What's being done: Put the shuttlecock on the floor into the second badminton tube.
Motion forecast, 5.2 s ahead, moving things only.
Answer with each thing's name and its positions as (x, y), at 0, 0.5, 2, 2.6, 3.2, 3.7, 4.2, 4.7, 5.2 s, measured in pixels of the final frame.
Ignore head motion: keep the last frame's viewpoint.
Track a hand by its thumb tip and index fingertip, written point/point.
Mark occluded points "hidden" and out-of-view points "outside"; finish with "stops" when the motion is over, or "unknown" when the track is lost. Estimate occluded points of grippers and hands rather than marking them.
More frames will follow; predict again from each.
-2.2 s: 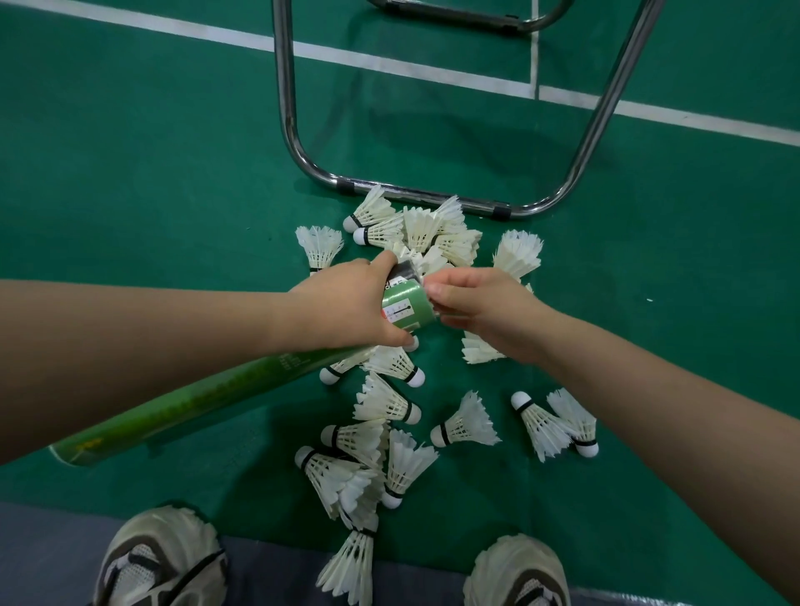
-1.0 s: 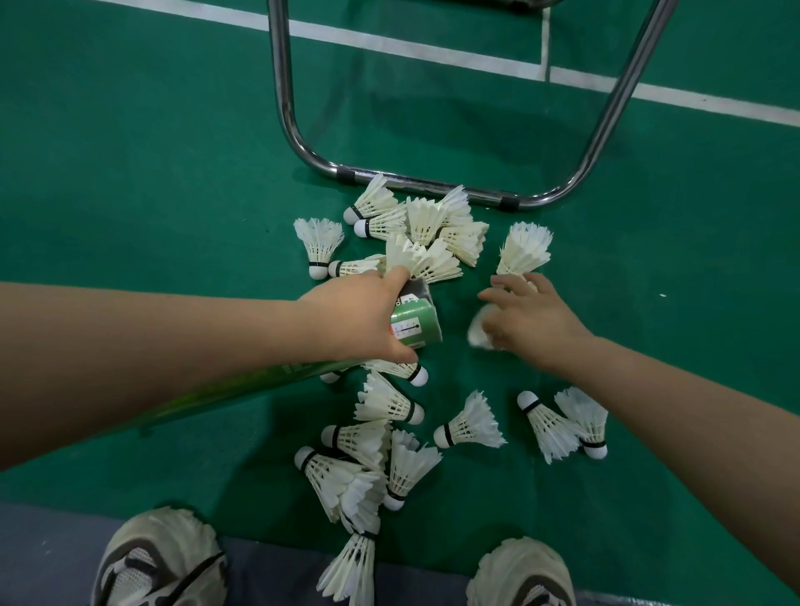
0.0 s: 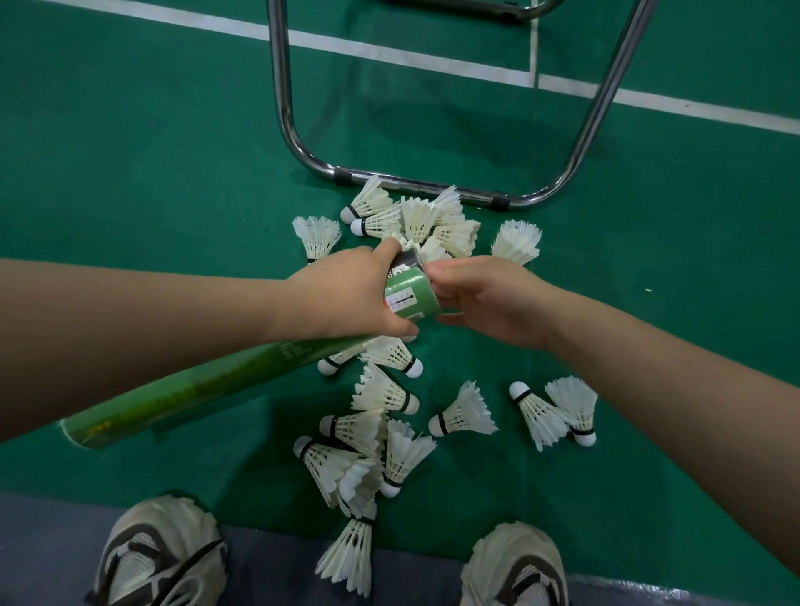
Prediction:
green shuttlecock tube with barcode label: (250, 365) (250, 375) (140, 385) (199, 370) (214, 366) (176, 361) (131, 372) (109, 375) (85, 383)
white feather shuttlecock: (399, 248) (399, 248) (395, 297) (382, 266) hidden hidden hidden hidden hidden
white feather shuttlecock: (340, 357) (340, 357) (340, 357) (340, 357) (340, 357) (340, 357) (340, 357) (310, 308) (319, 279)
left hand: (422, 331)/(397, 260) (421, 345)/(406, 281) (304, 350)/(287, 291) (365, 326)/(339, 254) (392, 337)/(374, 263) (349, 318)/(328, 249) (306, 317)/(277, 254) (284, 314)/(255, 256) (266, 314)/(237, 253)
right hand: (419, 278)/(405, 291) (404, 283)/(387, 302) (399, 262)/(403, 276) (407, 248)/(392, 254) (377, 312)/(357, 307) (380, 246)/(362, 261) (347, 362)/(322, 352) (320, 307)/(314, 277) (332, 243)/(322, 240)

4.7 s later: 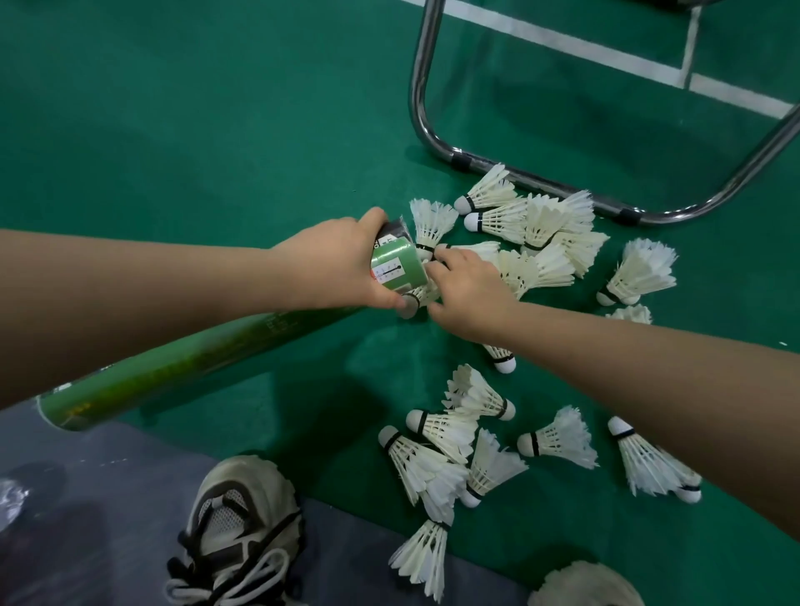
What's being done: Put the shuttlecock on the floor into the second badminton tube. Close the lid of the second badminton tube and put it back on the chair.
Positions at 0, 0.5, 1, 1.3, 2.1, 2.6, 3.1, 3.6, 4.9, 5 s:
green shuttlecock tube with barcode label: (238, 336) (213, 339) (289, 336) (328, 336) (407, 258) (440, 234) (424, 157) (424, 113) (444, 119) (445, 123)
white feather shuttlecock: (419, 297) (443, 272) hidden hidden hidden hidden hidden hidden hidden hidden
left hand: (415, 306)/(383, 235) (391, 301)/(365, 229) (464, 304)/(437, 220) (496, 308)/(473, 226) (580, 122)/outside (562, 70)/outside outside outside outside outside
right hand: (428, 298)/(423, 264) (466, 236)/(455, 231) (463, 255)/(453, 250) (476, 282)/(468, 280) (533, 80)/(541, 69) (476, 25)/(606, 10) outside outside outside outside

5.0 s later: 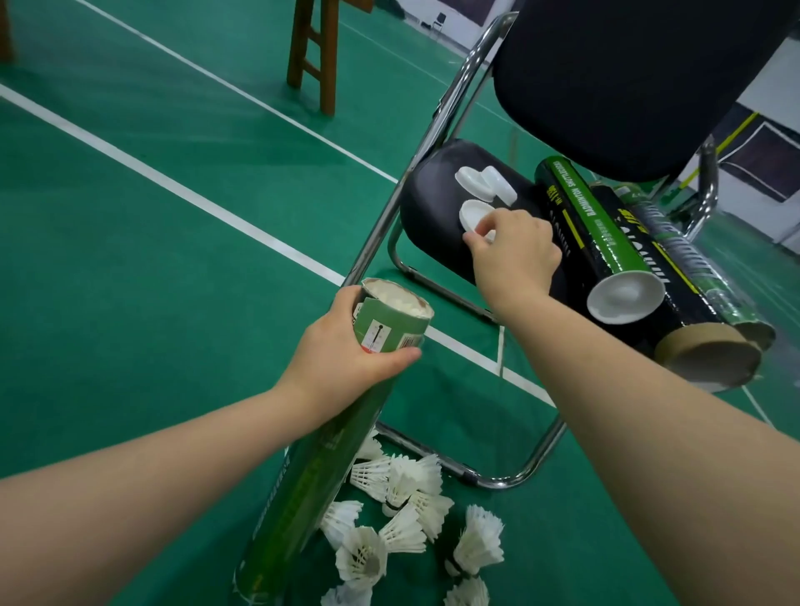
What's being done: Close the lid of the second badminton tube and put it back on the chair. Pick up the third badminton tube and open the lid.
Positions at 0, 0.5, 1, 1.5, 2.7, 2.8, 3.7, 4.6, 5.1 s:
green shuttlecock tube with barcode label: (325, 452) (316, 482) (306, 493) (304, 488) hidden hidden (794, 167) (682, 218) (642, 235)
white plastic tube lid: (476, 219) (398, 305) (391, 329) (361, 327) hidden hidden outside (633, 295) (598, 309)
black and green tube with white cap: (592, 232) (592, 232) (592, 232) (592, 232) (592, 232) (592, 232) (592, 232) (606, 223) (583, 213)
left hand: (420, 350)/(381, 290) (425, 383)/(391, 321) (419, 401)/(387, 350) (395, 384)/(368, 303) unknown
right hand: (471, 223)/(478, 230) (389, 333)/(399, 342) (374, 337)/(359, 298) (341, 350)/(325, 283) unknown

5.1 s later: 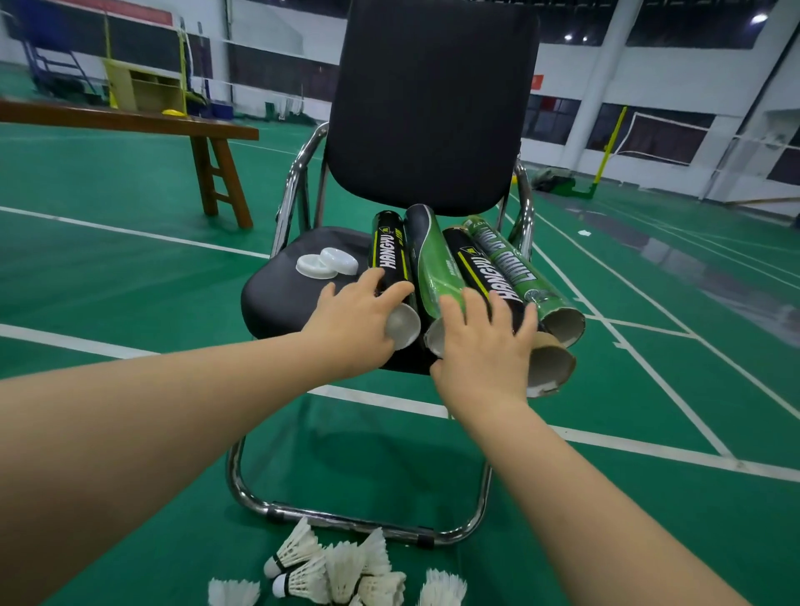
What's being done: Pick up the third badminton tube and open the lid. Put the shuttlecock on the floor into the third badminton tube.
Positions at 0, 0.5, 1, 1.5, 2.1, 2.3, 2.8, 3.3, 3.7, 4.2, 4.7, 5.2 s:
green shuttlecock tube with barcode label: (435, 269) (439, 277) (433, 286) (426, 295) (426, 295) (426, 295) (426, 295) (426, 295) (426, 295) hidden hidden hidden
white plastic tube lid: (438, 339) (451, 330) (454, 331) (458, 332) (458, 332) (458, 332) (458, 332) (458, 332) (458, 332) hidden hidden hidden
black tube with brown cardboard rim: (488, 281) (503, 273) (297, 155) outside outside outside outside outside outside outside outside outside
left hand: (389, 329)/(406, 278) (447, 347)/(465, 251) (388, 320)/(415, 186) outside/(96, 531) outside outside outside outside outside outside outside outside
right hand: (450, 351)/(447, 296) (523, 347)/(554, 284) (341, 330)/(406, 196) outside/(22, 572) outside/(193, 584) outside/(248, 590) outside/(325, 604) (347, 590)/(342, 566) outside outside outside outside

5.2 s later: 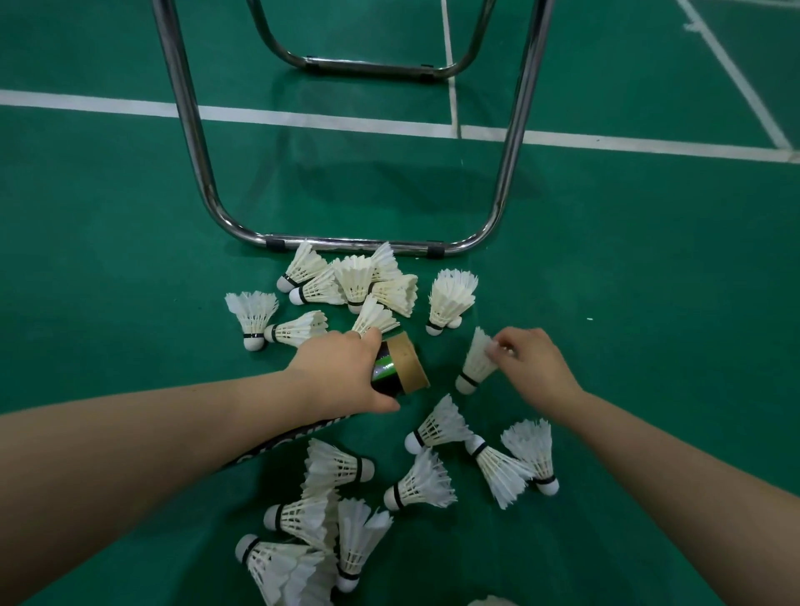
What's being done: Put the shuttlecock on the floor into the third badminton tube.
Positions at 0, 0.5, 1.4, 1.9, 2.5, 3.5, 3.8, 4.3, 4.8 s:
black tube with brown cardboard rim: (294, 434) (297, 435) (265, 431) (257, 437) (258, 459) (213, 432) (201, 435) (199, 440) (190, 437)
white feather shuttlecock: (478, 360) (429, 347) hidden hidden hidden hidden hidden hidden hidden
white feather shuttlecock: (450, 300) (450, 300) (446, 313) (400, 332) hidden hidden hidden hidden hidden
white feather shuttlecock: (395, 294) (395, 294) (395, 294) (395, 294) (395, 294) (396, 285) (382, 294) (334, 314) hidden
white feather shuttlecock: (355, 281) (355, 281) (355, 281) (355, 281) (355, 281) (355, 281) (355, 281) (355, 281) (345, 267)
left hand: (401, 400)/(368, 352) (414, 395)/(380, 347) (393, 371)/(355, 329) (388, 379)/(349, 332) (395, 406)/(361, 356) (337, 358)/(295, 328) (331, 351)/(289, 320) (333, 365)/(289, 331) (322, 356)/(278, 322)
right hand: (486, 340)/(487, 351) (429, 352)/(416, 362) (457, 314)/(440, 312) (404, 342)/(397, 334) (368, 391)/(361, 386) (406, 286)/(396, 279) (398, 286)/(393, 270) (336, 335)/(320, 309) (316, 270)/(320, 299)

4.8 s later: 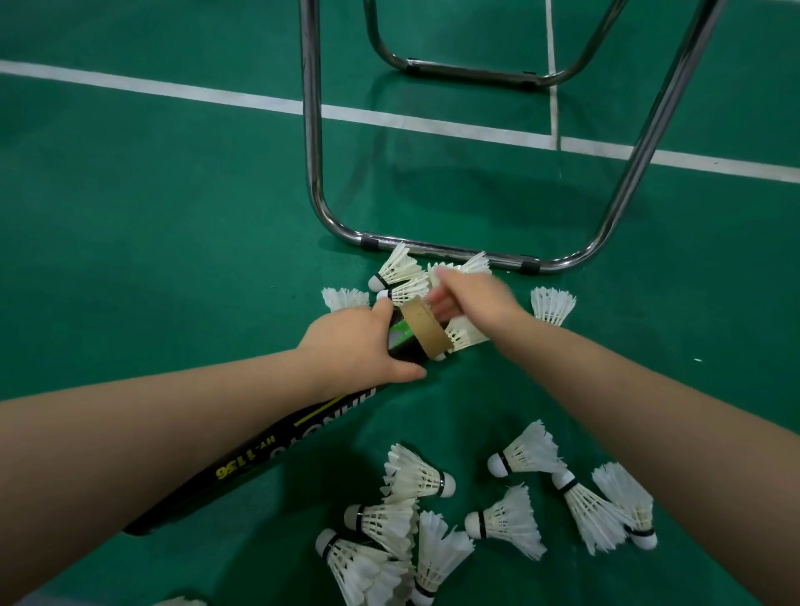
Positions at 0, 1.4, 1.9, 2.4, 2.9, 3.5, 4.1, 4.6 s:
black tube with brown cardboard rim: (298, 427) (293, 431) (306, 457) (291, 457) (276, 452) (284, 464) (270, 454) (234, 470)
white feather shuttlecock: (440, 275) (437, 325) hidden hidden hidden hidden hidden hidden
white feather shuttlecock: (464, 334) (464, 334) (464, 334) (461, 335) (464, 342) (434, 347) hidden hidden
left hand: (426, 365)/(384, 325) (425, 373)/(383, 332) (439, 418)/(403, 366) (422, 406)/(385, 361) (412, 393)/(375, 351) (429, 406)/(388, 360) (410, 390)/(370, 349) (372, 409)/(341, 364)
right hand: (427, 277)/(424, 306) (446, 324)/(433, 342) (412, 371)/(412, 381) (461, 346)/(478, 326) (492, 320)/(482, 337) (440, 354)/(419, 354) (418, 290)/(412, 317) (369, 324)/(372, 298)

